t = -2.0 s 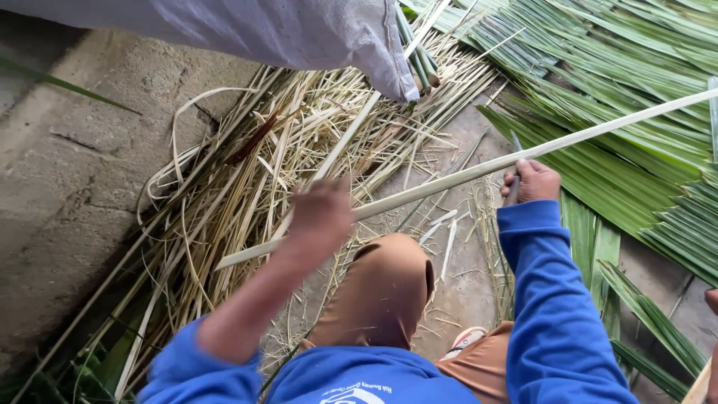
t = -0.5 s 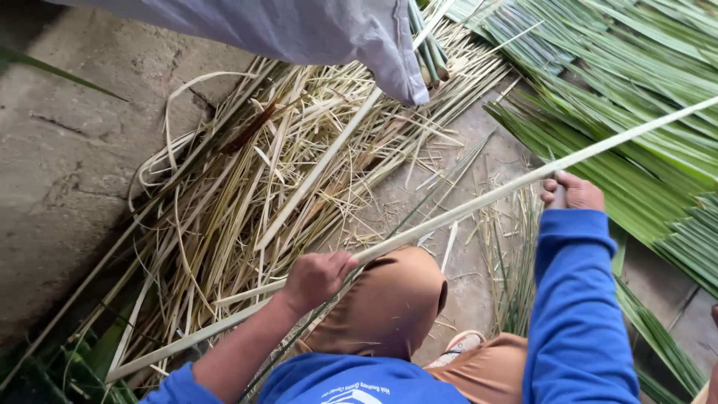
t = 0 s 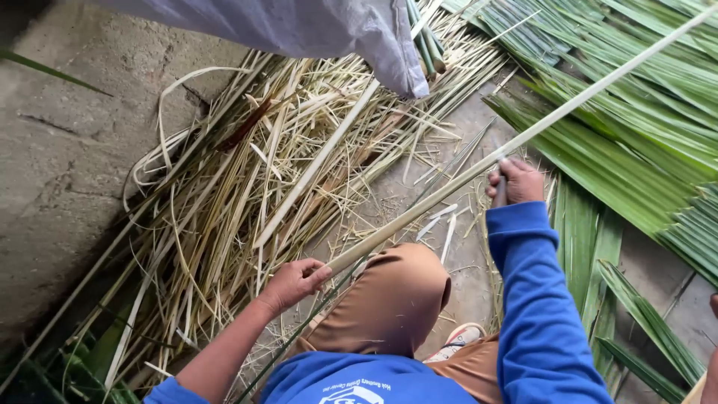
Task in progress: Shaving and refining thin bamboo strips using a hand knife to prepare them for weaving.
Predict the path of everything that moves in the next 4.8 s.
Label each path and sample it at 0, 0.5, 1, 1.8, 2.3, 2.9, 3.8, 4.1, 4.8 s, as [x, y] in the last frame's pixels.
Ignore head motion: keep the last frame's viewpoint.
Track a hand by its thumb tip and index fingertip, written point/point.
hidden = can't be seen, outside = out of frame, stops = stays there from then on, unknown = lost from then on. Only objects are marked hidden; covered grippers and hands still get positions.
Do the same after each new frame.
small hand knife: [500, 177] [468, 186] [459, 193] [531, 184] [507, 172] [415, 214] [408, 221] [405, 219] [402, 216]
long bamboo strip, green on one side: [387, 232] [427, 205] [410, 209] [390, 240] [355, 261] [273, 339] [351, 281] [351, 279] [370, 244]
left hand: [330, 269]/[328, 271] [420, 205]/[423, 221] [407, 215]/[400, 231] [348, 266]/[341, 278] [295, 299]/[291, 309] [248, 363]/[253, 362] [386, 233]/[383, 242] [382, 234]/[379, 243] [391, 216]/[390, 228]
right hand: [503, 157]/[505, 159] [467, 173]/[467, 172] [458, 179]/[461, 176] [527, 162]/[526, 162] [512, 164]/[507, 159] [417, 209]/[412, 209] [407, 215]/[406, 214] [405, 216]/[407, 208] [406, 215]/[403, 212]

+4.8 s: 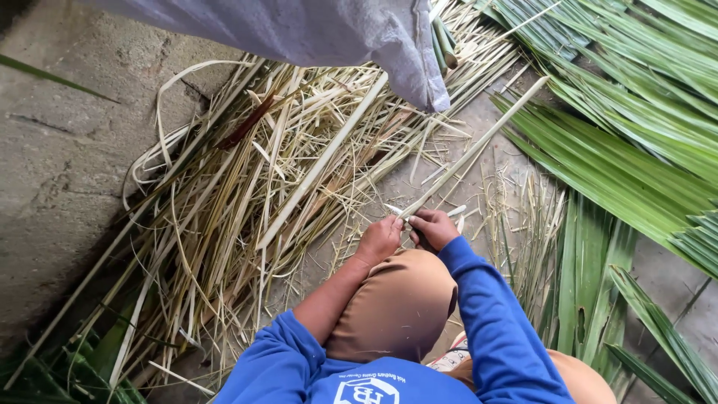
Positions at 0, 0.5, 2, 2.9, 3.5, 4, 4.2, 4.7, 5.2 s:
small hand knife: [409, 221] [428, 215] [511, 184] [660, 163] [614, 238] [590, 287] [598, 272] [594, 266] [596, 276]
long bamboo strip, green on one side: [376, 249] [371, 246] [346, 269] [314, 288] [408, 218] stops
long pale bamboo offcut: hidden hidden hidden hidden [393, 209] [413, 192] [388, 212] [388, 202] [272, 153]
left hand: [400, 223]/[398, 234] [403, 226]/[396, 236] [384, 252]/[381, 260] [345, 275]/[344, 287] [368, 236]/[367, 242] [405, 205]/[400, 198] [393, 220]/[381, 211] [388, 205]/[385, 201] [325, 48]/[317, 24]
right hand: [415, 220]/[411, 217] [428, 208]/[433, 196] [508, 175]/[508, 174] [662, 146]/[659, 139] [620, 233]/[607, 221] [593, 292]/[588, 278] [597, 279]/[593, 267] [596, 272]/[591, 261] [595, 282]/[593, 271]

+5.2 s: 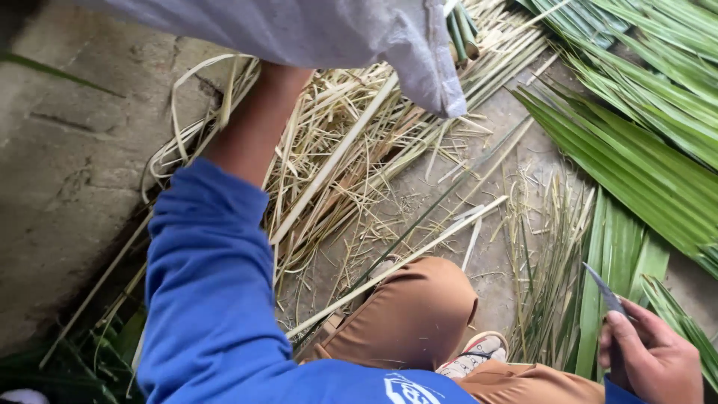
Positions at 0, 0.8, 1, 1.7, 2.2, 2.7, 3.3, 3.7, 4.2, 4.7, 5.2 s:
small hand knife: [616, 311] [601, 296] [605, 310] [624, 315] [615, 294] [625, 291] [628, 281] [621, 279] [614, 278] [588, 285] [557, 325]
long bamboo strip, green on one side: [320, 316] [320, 316] [320, 316] [320, 316] [320, 316] [320, 316] [320, 316] [320, 316] [440, 221] [428, 215] [437, 213]
long pale bamboo offcut: [273, 163] [295, 208] [254, 173] [202, 142] stops
short white bamboo scrap: [471, 244] [471, 244] [471, 244] [471, 244] [463, 265] hidden hidden hidden hidden hidden hidden
thin green bamboo sliver: [415, 224] [415, 224] [415, 224] [415, 224] [415, 224] [415, 224] [441, 198] [442, 199] [424, 189] stops
left hand: [323, 55]/[314, 29] [300, 255]/[293, 257] [243, 227]/[236, 225] [458, 249]/[475, 250] [467, 247]/[471, 246] [439, 109]/[435, 108] [430, 236]/[429, 226] [422, 229]/[425, 227] [427, 231]/[432, 220] [419, 224]/[423, 218] [430, 210]/[432, 212]
right hand: [615, 319]/[613, 304] [605, 307]/[602, 291] [607, 317]/[602, 302] [622, 326]/[624, 304] [607, 305]/[610, 285] [621, 300]/[626, 282] [623, 293]/[629, 274] [616, 293]/[620, 275] [610, 294]/[612, 275] [589, 300]/[591, 281] [569, 324]/[557, 325]

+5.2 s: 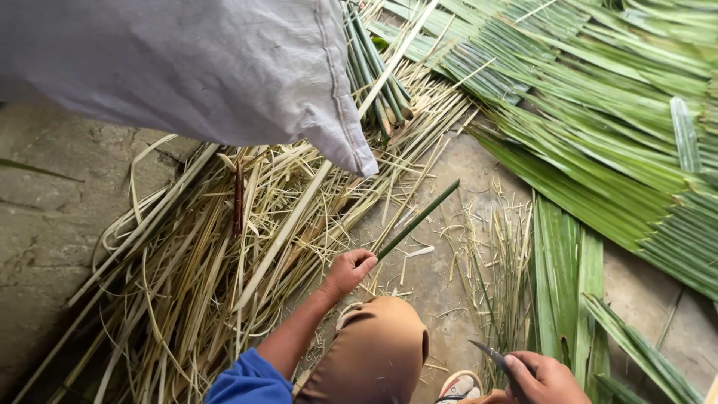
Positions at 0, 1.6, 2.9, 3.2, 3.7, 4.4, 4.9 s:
small hand knife: [503, 364] [526, 366] [535, 266] [537, 269] [542, 260] stops
long bamboo strip, green on one side: [359, 273] [339, 369] [357, 380] [360, 387] [369, 387] [362, 392] [356, 387]
left hand: [373, 261]/[376, 263] [370, 338]/[368, 346] [373, 362]/[371, 368] [370, 367]/[370, 370] [374, 369]/[372, 370] [370, 373]/[368, 377] [366, 371]/[364, 376]
right hand: [512, 361]/[504, 363] [524, 364]/[518, 379] [515, 265]/[515, 267] [502, 270]/[506, 269] [504, 263]/[513, 257] [502, 267]/[506, 270] [501, 263]/[507, 269]

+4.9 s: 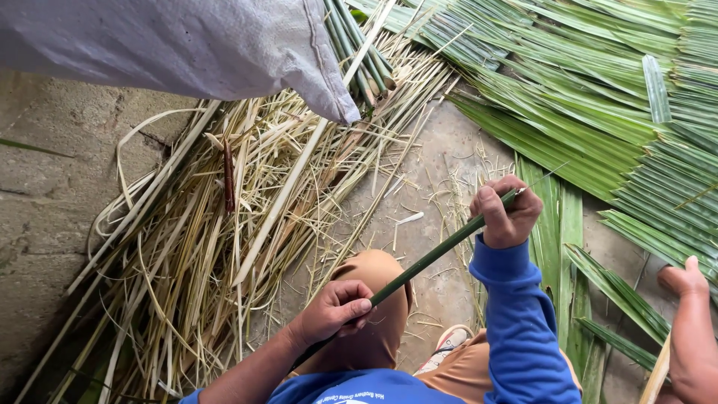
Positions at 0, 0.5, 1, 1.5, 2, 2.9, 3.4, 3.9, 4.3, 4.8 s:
small hand knife: [523, 191] [521, 199] [517, 203] [492, 182] [483, 182] [465, 196] [469, 199] [458, 212] [464, 225] [470, 221]
long bamboo strip, green on one side: [361, 309] [359, 309] [356, 310] [355, 302] [352, 303] [367, 286] [388, 275] [399, 272] [406, 266] [398, 277]
left hand: [368, 306]/[367, 311] [366, 308]/[365, 312] [363, 305]/[361, 311] [366, 297]/[365, 302] [366, 292]/[365, 299] [389, 273]/[388, 279] [404, 262]/[403, 268] [416, 254]/[414, 258] [400, 265]/[404, 281] [384, 283]/[390, 299]
right hand: [486, 195]/[492, 199] [488, 201]/[494, 206] [485, 200]/[490, 203] [482, 189]/[468, 187] [465, 195]/[459, 214] [432, 223]/[439, 218] [430, 226]/[446, 219] [425, 233]/[434, 230] [500, 198]/[457, 221] [494, 201]/[461, 215]

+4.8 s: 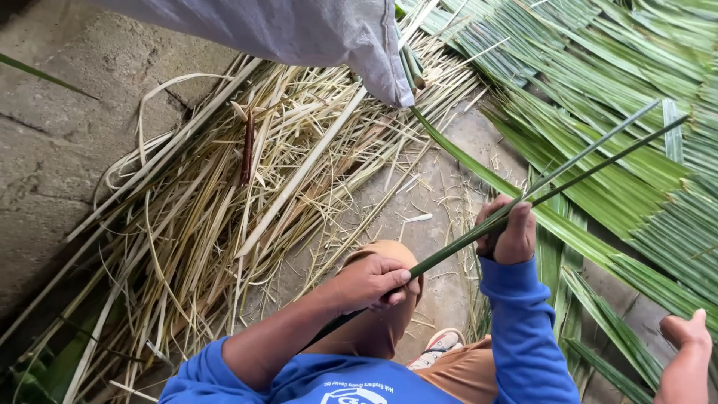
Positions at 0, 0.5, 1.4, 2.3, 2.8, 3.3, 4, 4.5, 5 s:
small hand knife: [500, 222] [481, 206] [498, 215] [479, 226] [495, 232] [495, 237] [491, 221] [477, 236] [497, 237]
long bamboo strip, green on one side: [421, 268] [425, 251] [430, 249] [443, 242] [455, 248] [462, 249] [463, 237] [468, 230] [486, 231]
left hand: [406, 272]/[410, 288] [418, 253]/[423, 268] [401, 267]/[404, 276] [416, 257]/[422, 265] [414, 272]/[414, 290] [417, 268]/[415, 289] [429, 250]/[423, 275] [434, 248]/[434, 270] [403, 274]/[396, 298]
right hand: [529, 205]/[491, 216] [452, 224]/[457, 219] [552, 181]/[508, 196] [501, 203]/[470, 218] [554, 201]/[504, 212] [536, 219]/[499, 223] [478, 229]/[472, 227] [512, 214]/[468, 239] [509, 231]/[497, 220]

